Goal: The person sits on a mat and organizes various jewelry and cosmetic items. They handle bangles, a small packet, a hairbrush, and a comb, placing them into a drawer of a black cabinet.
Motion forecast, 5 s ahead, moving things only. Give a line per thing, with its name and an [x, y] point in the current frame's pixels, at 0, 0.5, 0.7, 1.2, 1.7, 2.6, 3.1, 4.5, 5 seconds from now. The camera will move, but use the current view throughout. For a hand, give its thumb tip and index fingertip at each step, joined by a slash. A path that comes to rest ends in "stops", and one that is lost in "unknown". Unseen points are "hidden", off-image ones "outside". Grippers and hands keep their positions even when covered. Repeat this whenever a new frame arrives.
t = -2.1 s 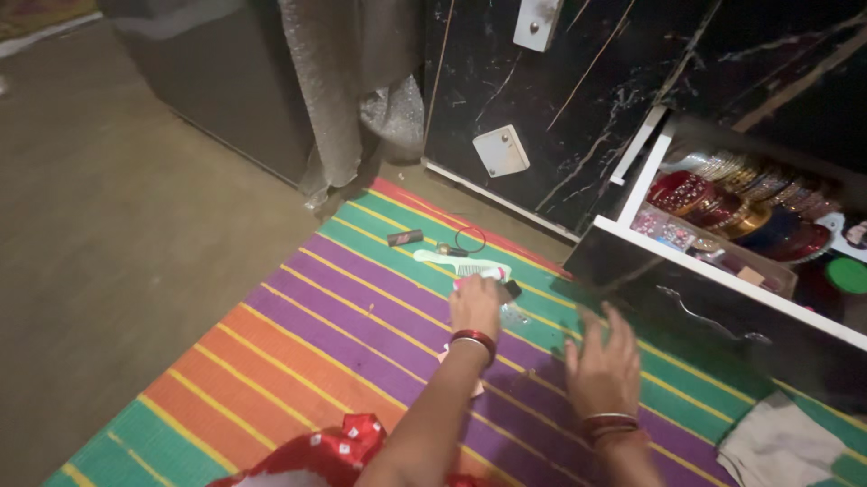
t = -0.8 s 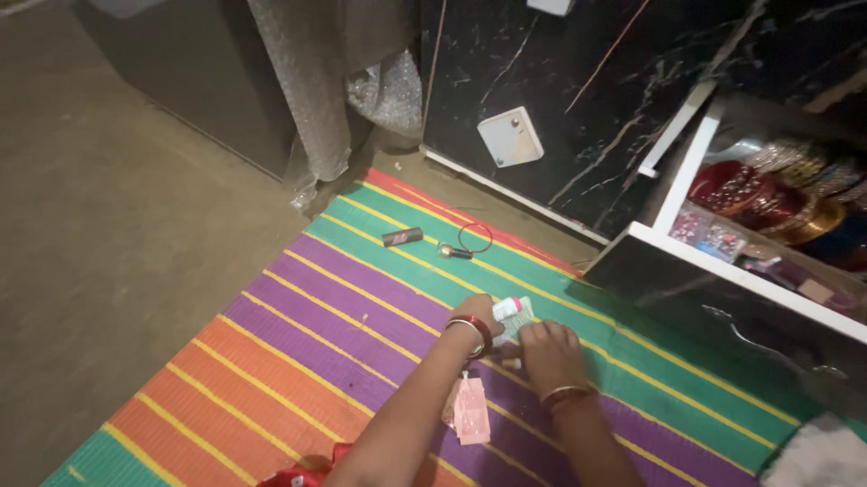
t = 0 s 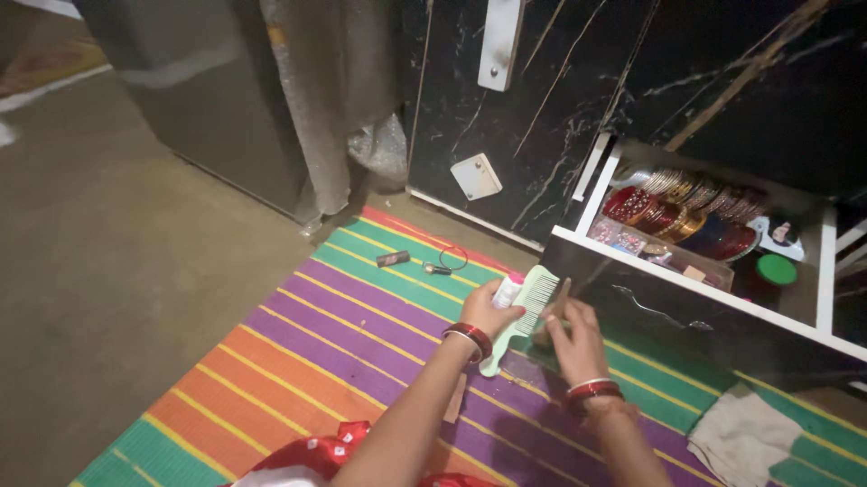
pale green comb: [520, 317] [599, 326] [640, 322] [712, 296] [733, 254] [863, 233] [840, 224] [835, 233] [835, 233]
small white bottle with pink cap: [508, 289] [554, 299] [604, 302] [663, 280] [668, 252] [759, 232] [755, 237] [756, 243] [732, 230]
brown wooden hairbrush: [558, 302] [628, 298] [677, 283] [729, 290] [779, 273] outside [844, 230] [792, 229] [821, 240]
left hand: [524, 311]/[517, 287] [573, 319]/[552, 296] [630, 328]/[618, 311] [698, 300]/[684, 298] [714, 263]/[704, 258] [735, 241]/[749, 216] [740, 246]/[749, 221] [734, 239]/[753, 224] [724, 241]/[745, 222]
right hand: [551, 317]/[551, 307] [620, 313]/[614, 307] [666, 308]/[658, 300] [701, 310]/[714, 300] [700, 314]/[723, 277] [833, 287]/outside [834, 270]/[842, 260] [825, 256]/[824, 236] [818, 239]/[823, 228]

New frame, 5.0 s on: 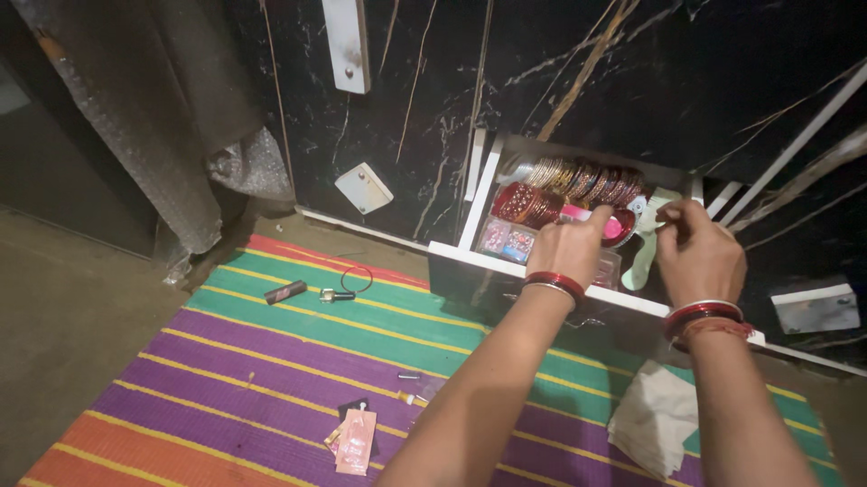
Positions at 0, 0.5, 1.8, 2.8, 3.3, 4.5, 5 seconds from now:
small white bottle with pink cap: [593, 221] [590, 212] [596, 208] [597, 210] [613, 210] [670, 239] [651, 259]
brown wooden hairbrush: [667, 222] [683, 206] [673, 211] [670, 214] hidden [670, 213] [670, 213]
left hand: [588, 232]/[604, 210] [608, 233]/[604, 210] [614, 237]/[609, 209] [608, 236]/[610, 211] [614, 235]/[627, 212] [616, 249]/[614, 245] [616, 248]/[611, 246]
right hand: [664, 221]/[667, 209] [682, 214]/[677, 207] [621, 262]/[658, 222] [656, 260]/[662, 227] [650, 247]/[654, 186] [667, 238]/[653, 218] [647, 263]/[632, 248]

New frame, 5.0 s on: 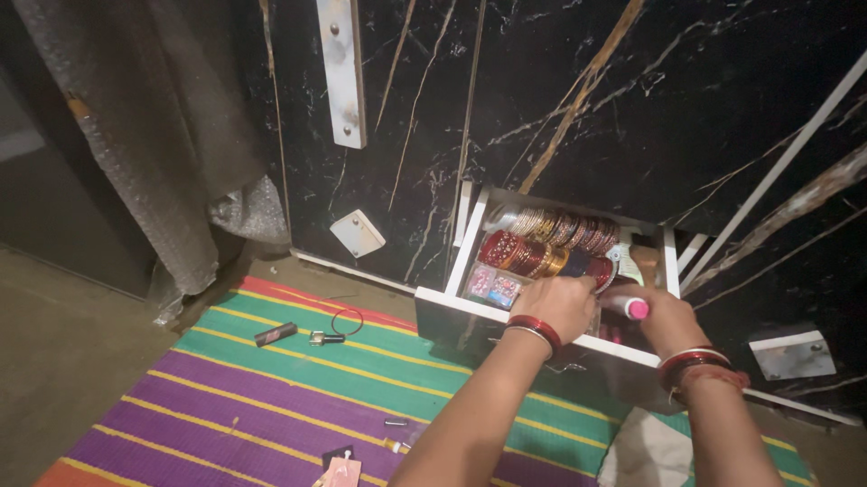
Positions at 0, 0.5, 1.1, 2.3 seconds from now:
small white bottle with pink cap: [627, 307] [614, 327] stops
left hand: [590, 297]/[587, 294] [592, 299]/[580, 305] [593, 293]/[579, 298] [577, 323]/[560, 260]
right hand: [623, 311]/[608, 296] [632, 297]/[638, 300] [643, 280]/[653, 299] [632, 305]/[675, 274]

